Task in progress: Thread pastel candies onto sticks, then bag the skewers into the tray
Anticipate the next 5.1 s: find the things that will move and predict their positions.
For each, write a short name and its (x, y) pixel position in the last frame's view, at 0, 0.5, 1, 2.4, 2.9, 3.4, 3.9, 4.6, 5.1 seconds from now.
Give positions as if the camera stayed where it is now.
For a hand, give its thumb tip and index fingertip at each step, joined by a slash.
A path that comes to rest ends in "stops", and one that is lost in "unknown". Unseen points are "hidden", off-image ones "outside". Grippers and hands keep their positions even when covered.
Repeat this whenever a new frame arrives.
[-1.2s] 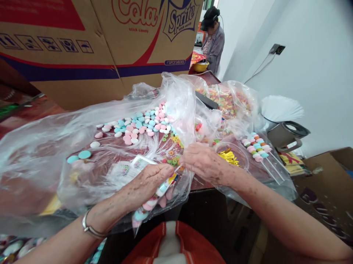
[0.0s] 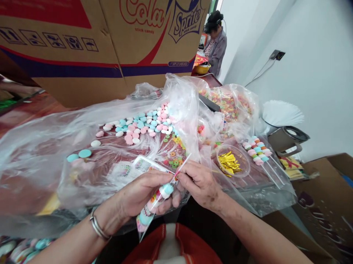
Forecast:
pastel candy skewer in printed wrapper: (156, 202) (154, 207) (179, 187) (167, 192) (168, 191) (173, 190) (157, 200) (153, 205) (173, 166)
gold twist tie: hidden hidden hidden hidden (226, 147) (183, 167) (178, 174) (177, 170) (175, 167)
left hand: (175, 176)/(179, 194) (179, 185)/(172, 202) (178, 192)/(179, 200) (181, 172)/(176, 180) (182, 171)/(178, 179) (187, 166)/(181, 170) (182, 190)/(180, 188) (176, 206)/(172, 207) (176, 167)/(178, 165)
right hand: (180, 174)/(180, 185) (184, 191)/(173, 181) (202, 175)/(205, 185) (228, 153)/(221, 153) (228, 148)/(223, 150) (187, 167)/(187, 178) (187, 190)/(171, 193) (184, 194)/(175, 198) (179, 149)/(180, 157)

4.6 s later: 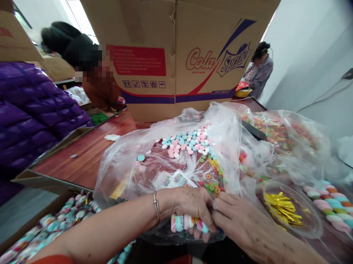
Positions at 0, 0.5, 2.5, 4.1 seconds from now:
pastel candy skewer in printed wrapper: (190, 222) (215, 188) hidden hidden
stack of printed candy wrappers: (181, 180) (181, 180) (186, 196) (185, 192)
left hand: (216, 233)/(212, 233) (220, 189)/(221, 188) (127, 220)/(133, 224) (168, 156)/(173, 151)
right hand: (222, 224)/(212, 223) (222, 171)/(221, 180) (201, 207)/(199, 213) (202, 206)/(199, 214)

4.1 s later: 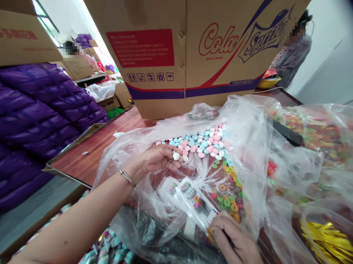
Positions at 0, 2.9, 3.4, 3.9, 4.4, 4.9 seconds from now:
clear printed candy wrapper: (196, 203) hidden hidden hidden (196, 205) (204, 216)
stack of printed candy wrappers: (194, 205) hidden hidden hidden (194, 208) (202, 218)
left hand: (176, 160)/(182, 155) (104, 123)/(105, 123) (147, 175)/(157, 166) (147, 151)/(152, 137) (164, 184)/(172, 178) (204, 230)/(214, 208)

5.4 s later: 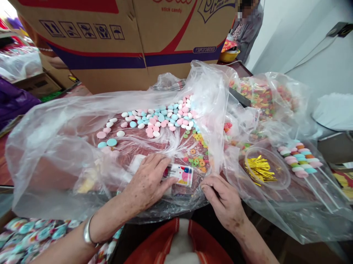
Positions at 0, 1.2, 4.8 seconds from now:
pink and white candy skewer: (292, 161) (292, 161) (338, 165)
clear printed candy wrapper: (172, 172) (194, 224) (188, 160)
left hand: (173, 176)/(172, 164) (187, 172)/(188, 160) (188, 159)/(186, 165)
right hand: (206, 186)/(201, 190) (204, 171)/(199, 174) outside/(352, 194)

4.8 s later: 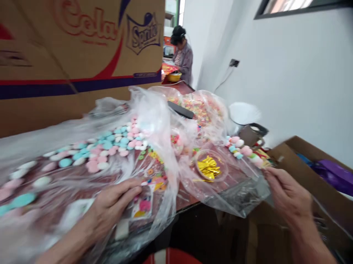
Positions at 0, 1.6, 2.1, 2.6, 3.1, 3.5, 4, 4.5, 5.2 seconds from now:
pink and white candy skewer: (247, 152) (138, 220) (125, 218) (106, 207) (116, 201) (107, 193) (112, 195) (108, 185) (96, 213)
clear printed candy wrapper: (135, 192) hidden hidden (95, 207) (115, 190) (109, 192) (116, 193) (113, 184) (97, 213)
right hand: (262, 174)/(257, 170) (191, 196)/(181, 197) (175, 203)/(167, 209) (165, 207)/(156, 204) (144, 218)/(144, 234) (144, 216)/(144, 226) (143, 212)/(147, 227) (144, 208)/(144, 224) (149, 199)/(143, 202)

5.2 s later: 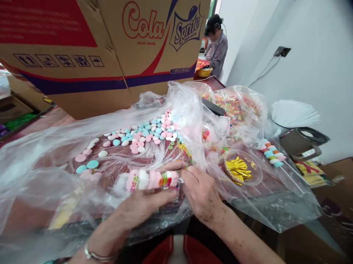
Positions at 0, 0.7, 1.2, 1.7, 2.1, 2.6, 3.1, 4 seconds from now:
pink and white candy skewer: (151, 180) hidden hidden (166, 198) (164, 205) (177, 203) (174, 201) hidden
clear printed candy wrapper: (149, 180) (176, 195) (172, 185) (168, 197) (164, 205) (177, 203) (174, 201) hidden
gold twist tie: hidden hidden hidden hidden (239, 153) (192, 178) (185, 175) (185, 182)
right hand: (184, 181)/(177, 183) (187, 197)/(187, 198) (236, 162)/(231, 164) (242, 161)/(237, 163) (246, 156)/(239, 157) (196, 179)/(201, 187) (192, 179)/(188, 186) (186, 161)/(185, 169)

